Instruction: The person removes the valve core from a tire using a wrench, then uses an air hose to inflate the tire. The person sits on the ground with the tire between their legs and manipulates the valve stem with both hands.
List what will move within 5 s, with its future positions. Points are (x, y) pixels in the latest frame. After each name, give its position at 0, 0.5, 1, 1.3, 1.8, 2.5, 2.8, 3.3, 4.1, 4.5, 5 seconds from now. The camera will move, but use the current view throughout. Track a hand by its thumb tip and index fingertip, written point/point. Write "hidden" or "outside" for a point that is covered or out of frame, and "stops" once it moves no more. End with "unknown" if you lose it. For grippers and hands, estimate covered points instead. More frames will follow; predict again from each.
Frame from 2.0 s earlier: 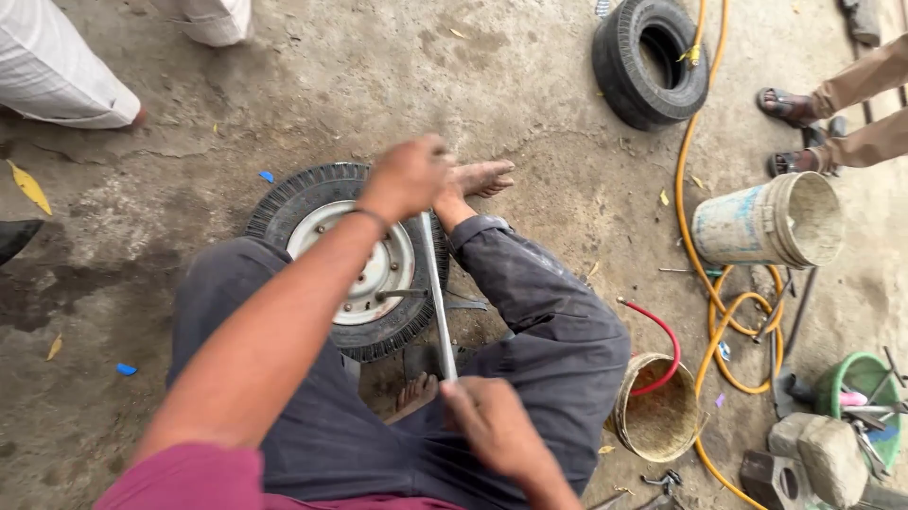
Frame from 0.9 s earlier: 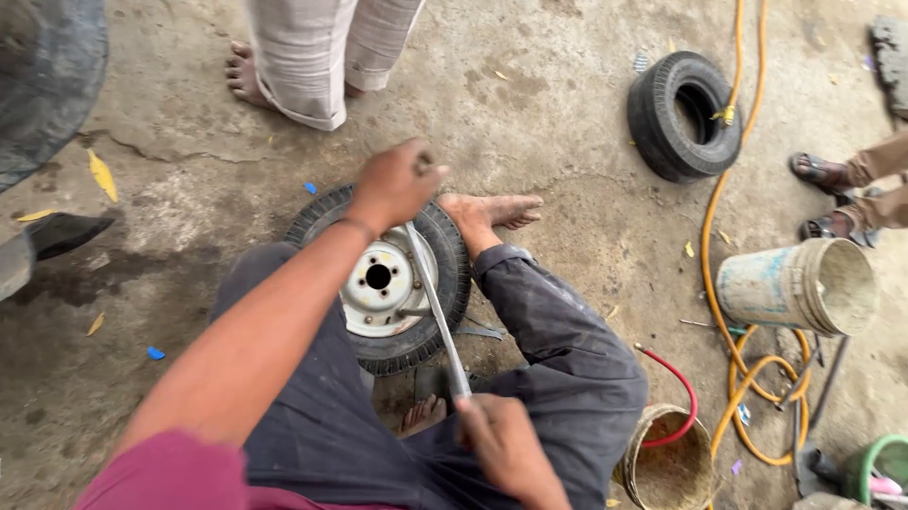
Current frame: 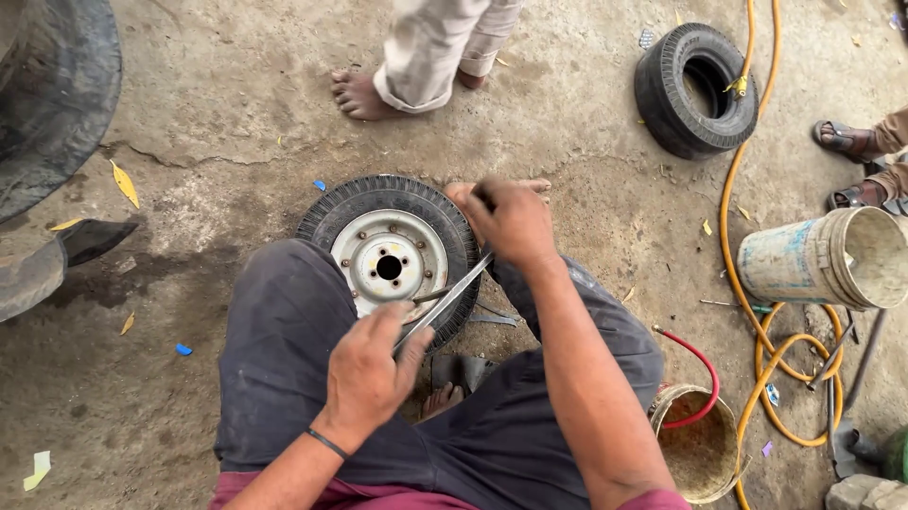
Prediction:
metal T-handle socket wrench: (447, 297) (470, 284) (485, 283) (533, 328) (518, 366) (396, 257) (432, 241) (432, 264) (436, 205) (438, 229) (453, 211)
left hand: (430, 333)/(409, 301) (414, 175)/(411, 180) (453, 178)/(444, 181) (558, 203)/(553, 203) (455, 244)/(456, 250) (384, 269)/(392, 264) (384, 271)/(401, 261) (444, 232)/(426, 192) (444, 226)/(455, 188) (470, 204)/(444, 158) (467, 189)/(412, 124)
right hand: (466, 196)/(483, 200) (497, 322)/(520, 330) (519, 334)/(531, 345) (522, 379)/(522, 391) (522, 423)/(516, 413) (414, 286)/(415, 273) (437, 282)/(437, 277) (455, 321)/(446, 302) (452, 383)/(455, 374) stops

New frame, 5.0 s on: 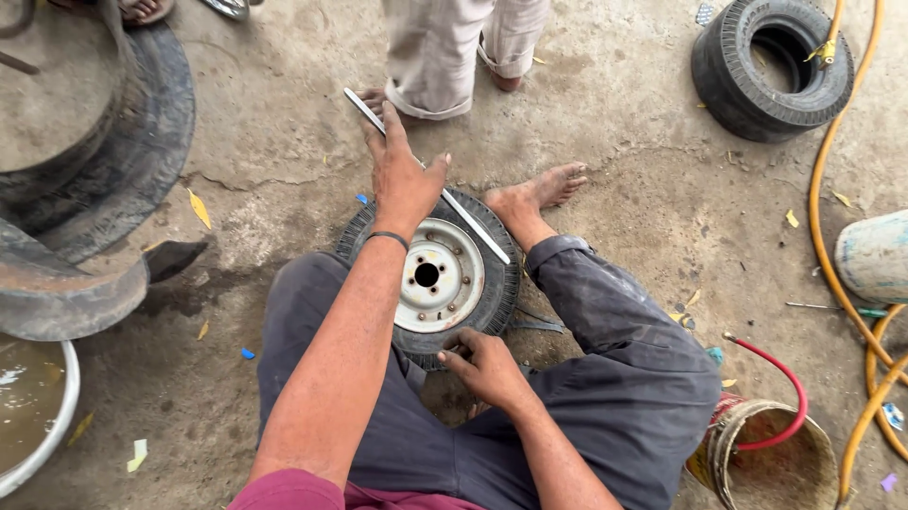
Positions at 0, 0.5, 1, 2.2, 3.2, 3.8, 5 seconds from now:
metal T-handle socket wrench: (431, 181) (399, 206) (359, 201) (404, 204) (364, 201) (373, 169) (380, 203)
left hand: (444, 159)/(382, 97) (439, 199)/(449, 174) (375, 176)/(362, 147) (425, 176)/(398, 159) (399, 179)/(297, 146) (400, 176)/(404, 143) (443, 197)/(416, 187)
right hand: (439, 352)/(447, 345) (433, 351)/(441, 343) (432, 348)/(441, 343) (426, 351)/(436, 345) (423, 348)/(432, 339) (420, 347)/(428, 340) (502, 200)/(508, 197)

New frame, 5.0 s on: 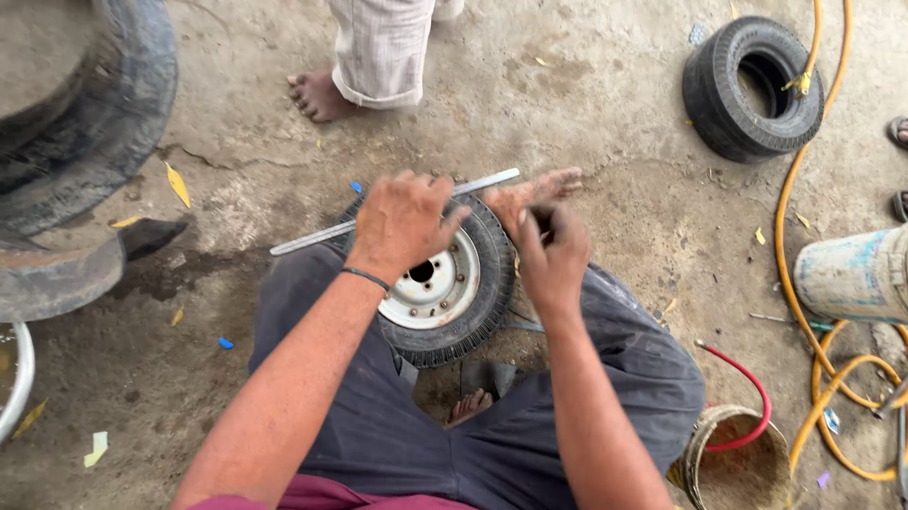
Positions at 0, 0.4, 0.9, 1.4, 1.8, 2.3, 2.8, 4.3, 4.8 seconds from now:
metal T-handle socket wrench: (400, 211) (386, 190) (399, 202) (413, 214) (406, 201) (399, 192) (401, 201) (378, 208) (399, 200)
left hand: (466, 210)/(438, 197) (440, 152)/(429, 143) unknown
right hand: (523, 216)/(527, 214) (464, 194)/(473, 206) (413, 230)/(422, 236) (414, 242)/(418, 242) (411, 245)/(429, 240) (404, 242)/(419, 228) (375, 216)/(399, 185) (392, 222)/(408, 205) (425, 213)/(460, 219)

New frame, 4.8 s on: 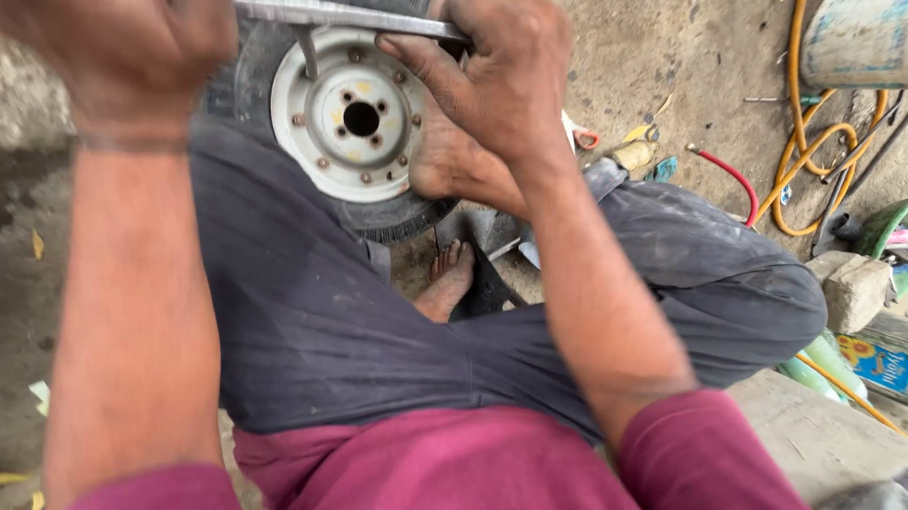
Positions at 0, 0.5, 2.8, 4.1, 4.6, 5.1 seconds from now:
metal T-handle socket wrench: (315, 17) (313, 68) outside (412, 113) (480, 70) (450, 103)
right hand: (370, 39)/(433, 40) (307, 98)/(340, 68) (438, 13)/outside (467, 90)/(482, 69) (543, 65)/(592, 38) (492, 116)/(525, 81)

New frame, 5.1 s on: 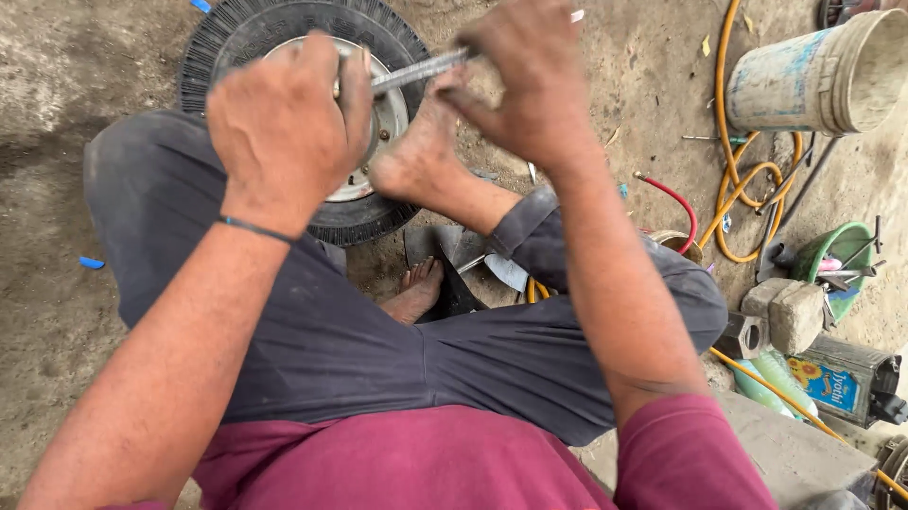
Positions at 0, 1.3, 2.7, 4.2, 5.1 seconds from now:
metal T-handle socket wrench: (414, 74) (444, 88) (426, 78) (422, 104) (422, 118)
left hand: (365, 74)/(329, 100) (400, 80)/(364, 86) (248, 22)/(240, 22) (268, 75)/(249, 72) (285, 39)/(265, 32)
right hand: (453, 93)/(481, 60) (472, 103)/(509, 82) (441, 84)/(459, 77) (450, 115)/(478, 116) (434, 137)/(459, 122)

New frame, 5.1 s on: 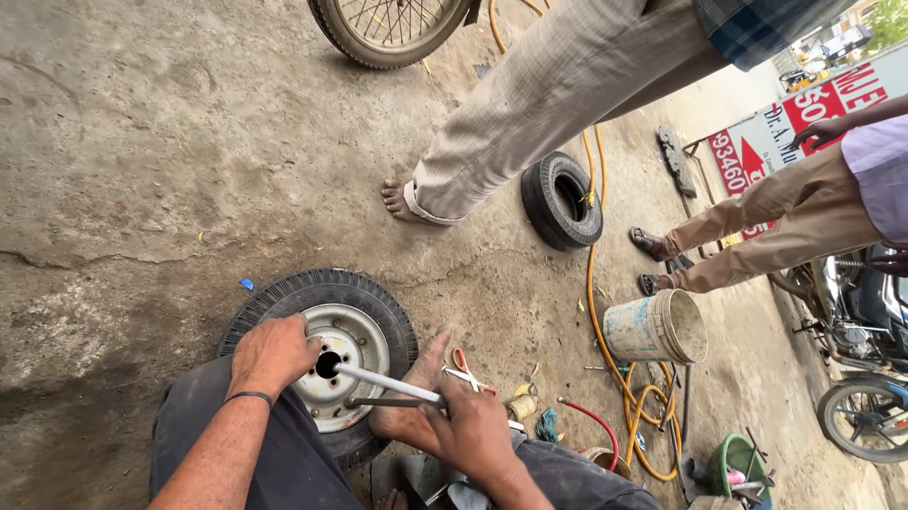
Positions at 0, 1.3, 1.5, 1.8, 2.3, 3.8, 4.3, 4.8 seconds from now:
metal T-handle socket wrench: (418, 395) (405, 406) (397, 424) (401, 416) (340, 406) (337, 405) (335, 415) (316, 404)
left hand: (319, 340)/(301, 334) (381, 290)/(364, 293) (370, 325)/(345, 333) (303, 362)/(301, 356) (317, 383)/(326, 365) (311, 295)/(303, 297) (258, 325)/(280, 332) (293, 415)/(299, 390)
right hand: (427, 409)/(443, 397) (427, 450)/(427, 416) (409, 450)/(420, 439) (411, 451)/(417, 440) (363, 445)/(362, 420) (353, 465)/(365, 410) (360, 448)/(382, 434) (350, 445)/(368, 426)

